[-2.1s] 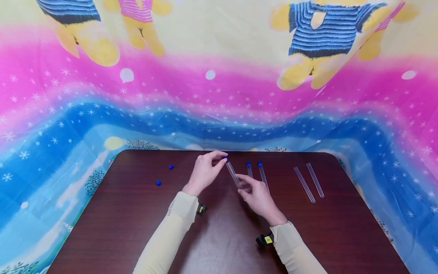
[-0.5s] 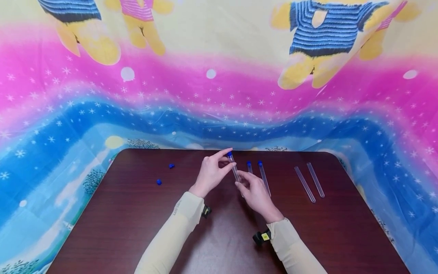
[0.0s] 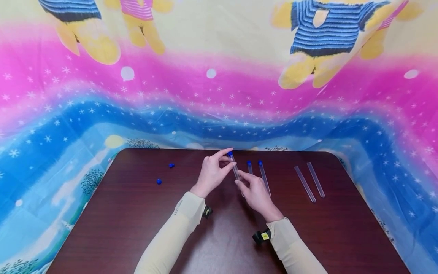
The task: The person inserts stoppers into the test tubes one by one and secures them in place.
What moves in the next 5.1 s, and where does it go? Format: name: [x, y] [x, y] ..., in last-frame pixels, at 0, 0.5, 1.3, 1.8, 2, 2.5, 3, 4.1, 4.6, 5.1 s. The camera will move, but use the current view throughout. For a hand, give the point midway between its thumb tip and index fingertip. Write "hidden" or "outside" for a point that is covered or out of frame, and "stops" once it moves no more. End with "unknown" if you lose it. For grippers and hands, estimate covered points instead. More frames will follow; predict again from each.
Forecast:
clear test tube: [236, 174] [236, 174] [236, 174] [237, 174] [237, 173] [239, 172] [246, 171] [258, 171] [266, 172] [273, 172]
blue stopper: [231, 154] [231, 155] [230, 156] [232, 156] [231, 154] [233, 153] [241, 152] [254, 151] [263, 151] [270, 152]
left hand: [237, 156] [238, 157] [236, 156] [238, 157] [238, 156] [235, 153] [227, 153] [213, 155] [202, 157] [194, 158]
right hand: [237, 176] [238, 175] [237, 174] [237, 175] [236, 176] [238, 175] [245, 174] [258, 171] [266, 171] [274, 171]

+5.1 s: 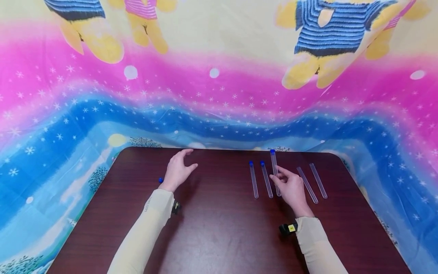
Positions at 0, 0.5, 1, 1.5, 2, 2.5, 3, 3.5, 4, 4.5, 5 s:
clear test tube: [276, 173] [281, 173] [283, 173] [285, 174] [286, 173] [283, 173] [284, 175] [283, 178] stops
blue stopper: [272, 152] [277, 152] [280, 154] [282, 154] [282, 154] [269, 166] [273, 165] stops
left hand: [196, 157] [188, 158] [182, 155] [178, 158] [176, 164] [176, 164] [176, 166] [177, 166] [178, 165] stops
right hand: [276, 171] [281, 171] [284, 172] [286, 172] [287, 172] [286, 171] [286, 177] stops

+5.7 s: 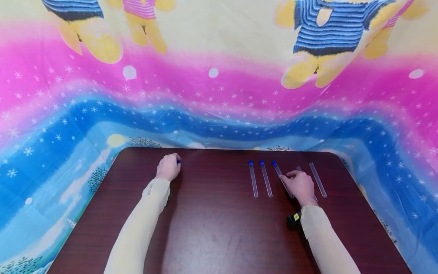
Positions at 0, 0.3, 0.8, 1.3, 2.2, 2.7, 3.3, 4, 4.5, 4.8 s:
blue stopper: [179, 161] [180, 162] [180, 165] [183, 164] [186, 163] [187, 163] [187, 163] [188, 162] [190, 160] [192, 160]
clear test tube: [307, 184] [307, 184] [307, 184] [307, 184] [306, 183] [305, 183] [305, 183] [304, 179] [301, 173] [298, 171]
left hand: [182, 161] [183, 162] [184, 164] [185, 164] [190, 163] [191, 163] [191, 163] [192, 162] [194, 160] [196, 159]
right hand: [287, 177] [289, 174] [294, 172] [302, 173] [309, 181] [308, 185] [308, 185] [307, 180] [304, 173] [301, 171]

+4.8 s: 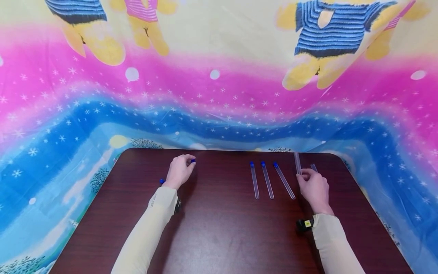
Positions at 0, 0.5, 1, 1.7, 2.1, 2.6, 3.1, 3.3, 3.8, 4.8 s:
blue stopper: [193, 161] [195, 159] [198, 157] [203, 155] [205, 155] [207, 154] [211, 154] [213, 153] [218, 153] [226, 155]
clear test tube: [300, 172] [294, 170] [289, 169] [277, 171] [271, 173] [266, 175] [259, 176] [256, 178] [249, 178] [241, 177]
left hand: [197, 160] [200, 158] [202, 156] [208, 155] [210, 154] [212, 155] [216, 154] [217, 154] [222, 154] [229, 155]
right hand: [302, 173] [297, 170] [291, 171] [279, 172] [273, 174] [267, 176] [261, 177] [258, 179] [251, 180] [242, 180]

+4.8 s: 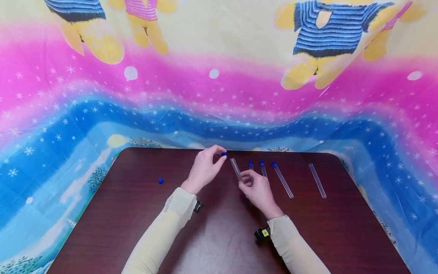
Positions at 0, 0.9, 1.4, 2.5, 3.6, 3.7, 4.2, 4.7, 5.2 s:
blue stopper: [224, 154] [226, 156] [227, 158] [230, 155] [233, 156] [233, 156] [235, 156] [234, 157] [234, 160]
left hand: [228, 154] [230, 156] [231, 158] [234, 158] [237, 159] [237, 158] [239, 159] [238, 160] [238, 163]
right hand: [241, 179] [237, 180] [238, 179] [236, 175] stops

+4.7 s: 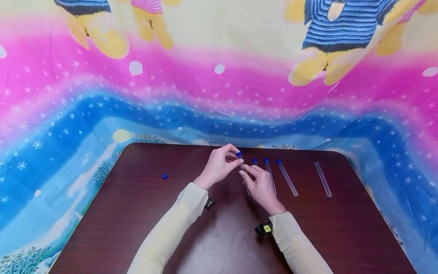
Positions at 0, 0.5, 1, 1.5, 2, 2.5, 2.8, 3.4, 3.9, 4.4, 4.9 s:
blue stopper: [239, 155] [238, 157] [240, 155] [245, 151] [253, 150] [261, 150] [265, 150] [273, 150] [281, 152] [287, 152] [292, 152]
clear test tube: [244, 174] [245, 176] [246, 174] [251, 172] [258, 171] [266, 171] [270, 172] [277, 172] [284, 173] [290, 173] [295, 174]
left hand: [243, 158] [243, 160] [244, 158] [242, 151] [234, 150] [229, 151] [225, 152] [217, 157] [208, 162] [197, 165] [184, 170]
right hand: [242, 169] [242, 170] [243, 168] [248, 166] [256, 165] [264, 165] [269, 165] [277, 165] [284, 166] [290, 166] [296, 167]

